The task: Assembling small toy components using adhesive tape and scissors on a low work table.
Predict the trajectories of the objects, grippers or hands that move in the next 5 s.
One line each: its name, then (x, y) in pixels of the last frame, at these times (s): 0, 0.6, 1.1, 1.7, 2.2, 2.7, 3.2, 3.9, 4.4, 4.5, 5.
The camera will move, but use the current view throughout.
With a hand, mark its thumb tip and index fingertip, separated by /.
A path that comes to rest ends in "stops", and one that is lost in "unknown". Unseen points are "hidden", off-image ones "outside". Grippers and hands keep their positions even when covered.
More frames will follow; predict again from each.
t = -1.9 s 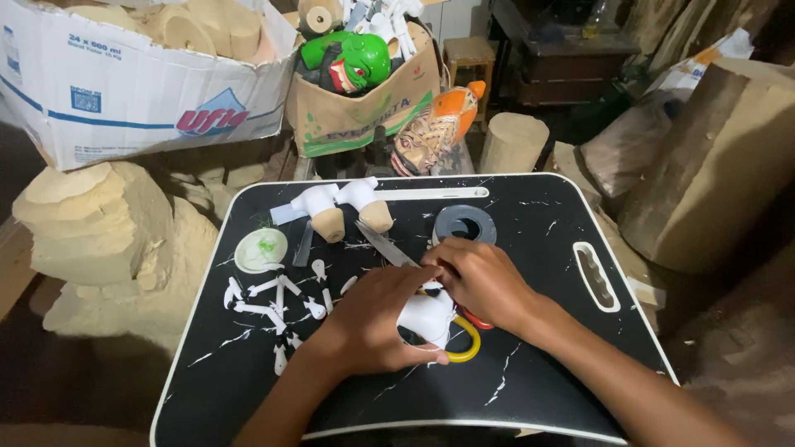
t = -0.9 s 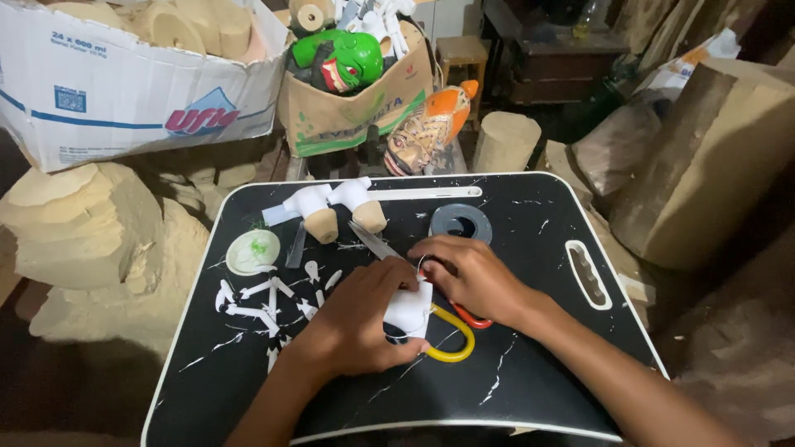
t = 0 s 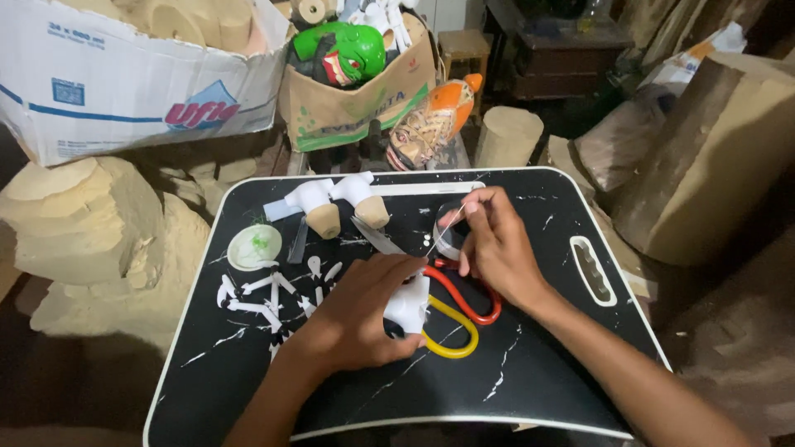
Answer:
white toy torso: (407, 305) (408, 307) (409, 305) (405, 303) (410, 292) (421, 300) (419, 296) (412, 286) (418, 297) stops
thin white string: (443, 232) hidden hidden hidden (421, 258) (420, 264) (419, 255) (418, 244) (426, 250) stops
left hand: (416, 343)/(424, 262) (413, 343)/(427, 268) (412, 338)/(425, 272) (423, 340)/(424, 266) (429, 321)/(420, 260) (411, 276)/(417, 271) (418, 252)/(416, 258) (411, 247)/(404, 248) (420, 263)/(417, 261) (422, 256)/(425, 243) (417, 251)/(432, 245)
right hand: (472, 203)/(467, 206) (433, 265)/(419, 256) (431, 256)/(430, 258) (434, 254)/(427, 251) (428, 247)/(419, 244) (432, 249)/(418, 251) (430, 245)/(421, 242) (436, 248)/(430, 244) (443, 240)/(434, 239) stops

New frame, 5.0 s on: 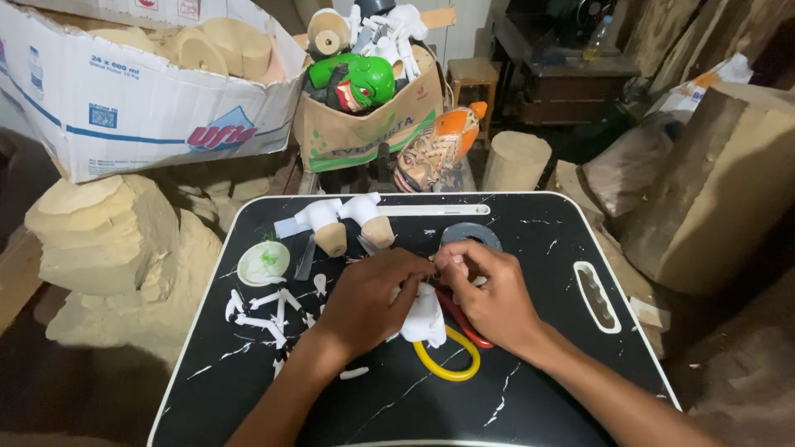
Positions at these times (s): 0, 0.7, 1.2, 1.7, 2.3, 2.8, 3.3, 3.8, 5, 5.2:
thin white string: (431, 270) (432, 270) (448, 275) (443, 281) (445, 288) (446, 287) (445, 289) (426, 289) (449, 279) (448, 279)
left hand: (419, 275)/(435, 269) (419, 283)/(430, 280) (411, 286)/(424, 283) (419, 281)/(421, 282) (422, 285)/(418, 300) (425, 288)/(430, 293) (416, 297)/(435, 272) (415, 293)/(428, 281) (426, 285)/(430, 287) (424, 282)/(433, 281)
right hand: (444, 263)/(434, 260) (444, 262)/(432, 258) (443, 287)/(431, 285) (439, 302)/(434, 288) (438, 302)/(437, 293) (436, 305)/(433, 293) (437, 305)/(432, 295) (446, 296)/(433, 295) (434, 296)/(427, 272) (434, 293)/(428, 272)

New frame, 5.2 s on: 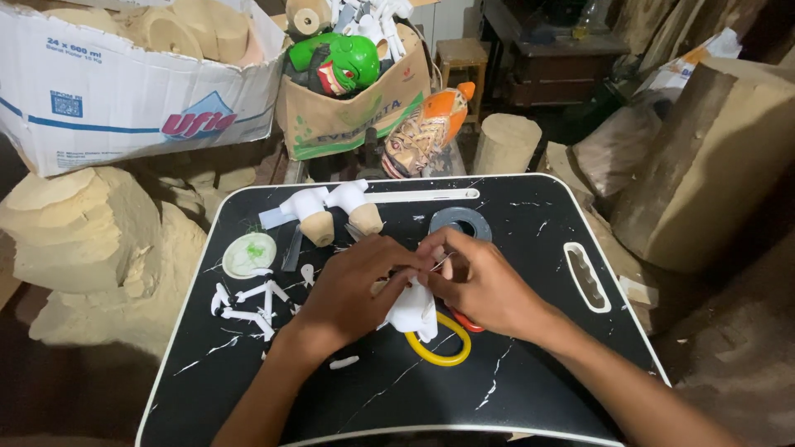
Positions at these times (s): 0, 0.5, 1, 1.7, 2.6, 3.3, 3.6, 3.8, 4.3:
thin white string: (436, 264) (437, 265) (436, 261) (424, 268) stops
left hand: (411, 269)/(421, 267) (404, 279)/(416, 244) (413, 276)/(422, 245) (413, 274)/(423, 250) stops

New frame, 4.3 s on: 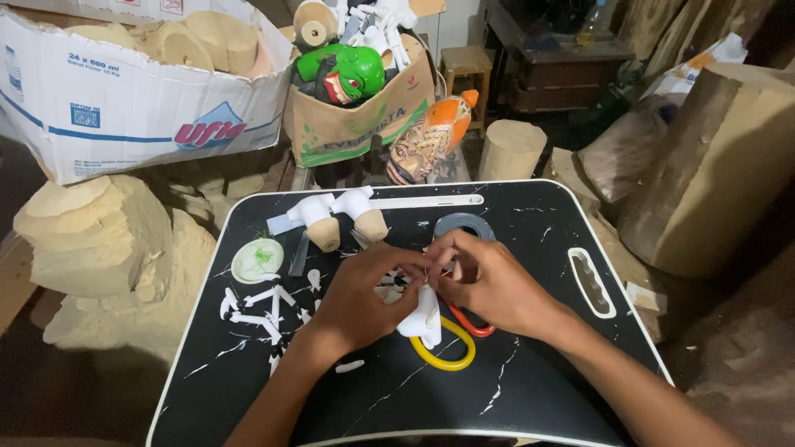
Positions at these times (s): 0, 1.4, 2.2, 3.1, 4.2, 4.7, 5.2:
left hand: (415, 282)/(432, 259) (420, 282)/(430, 265) (426, 283)/(432, 276) (416, 280)/(422, 281) (410, 276)/(414, 275) stops
right hand: (435, 287)/(427, 260) (438, 283)/(428, 255) (437, 281)/(435, 249) (435, 286)/(427, 274) stops

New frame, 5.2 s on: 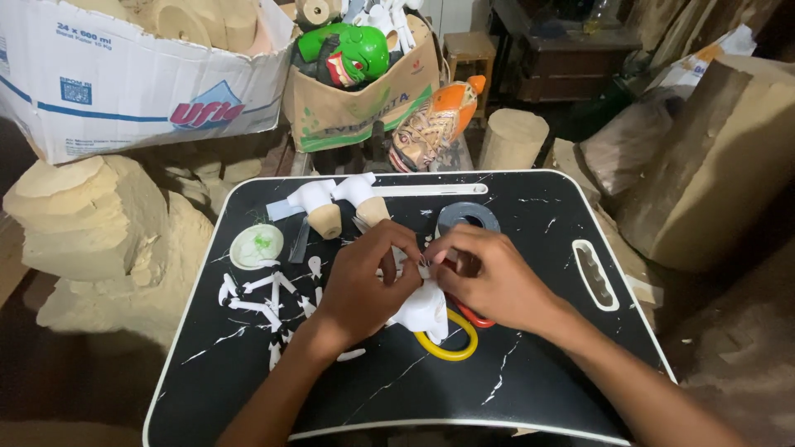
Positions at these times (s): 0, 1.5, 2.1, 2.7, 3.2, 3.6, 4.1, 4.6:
white toy torso: (421, 308) (417, 305) (419, 303) (418, 305) (405, 286) (400, 276) (396, 280) (390, 282)
scissors with red and yellow handles: (452, 309) (452, 309) (452, 309) (452, 309) (437, 298) (431, 292) (433, 291) (474, 285)
thin white string: (424, 263) (420, 250) (428, 260) (428, 268) (406, 247) (409, 243) (404, 242) (400, 243)
left hand: (410, 260)/(417, 259) (419, 249)/(422, 244) (421, 258)/(426, 252) (414, 255)/(421, 249) (395, 227)/(397, 222) (387, 219)/(389, 215) (385, 218)/(384, 213) (383, 222)/(384, 220)
right hand: (435, 277)/(431, 266) (439, 277)/(427, 264) (441, 273)/(427, 262) (450, 264)/(445, 255) (436, 344)/(445, 269) (441, 325)/(447, 282) (459, 330)/(460, 262) (518, 331)/(515, 278)

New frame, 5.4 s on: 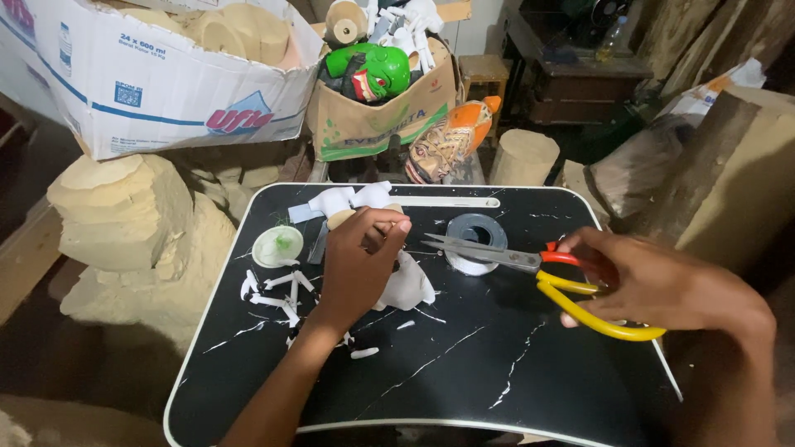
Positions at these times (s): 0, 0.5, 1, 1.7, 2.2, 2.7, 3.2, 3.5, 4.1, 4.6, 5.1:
white toy torso: (405, 283) (404, 284) (403, 282) (413, 283) (414, 283) (419, 285) (421, 285) (422, 286) (411, 284) (409, 279) (406, 279)
scissors with red and yellow handles: (532, 263) (521, 269) (522, 268) (493, 271) (486, 268) (481, 269) (474, 271) (470, 270) (503, 247) (515, 301) (468, 323)
left hand: (408, 229)/(408, 228) (407, 228)/(407, 226) (405, 228)/(405, 225) (419, 236)/(419, 229) (420, 239)/(423, 235) (427, 242)/(432, 237) (430, 249)/(433, 242) (430, 248)/(436, 242) (408, 228)/(409, 226) (401, 225)/(403, 219) (409, 217)/(408, 208)
right hand: (570, 316)/(573, 271) (562, 322)/(566, 282) (564, 323)/(558, 272) (530, 329)/(538, 282) (511, 329)/(532, 276) (499, 335)/(529, 285) (493, 335)/(510, 277) (484, 334)/(514, 282) (516, 305)/(547, 269) (568, 331)/(537, 293) (511, 344)/(491, 304)

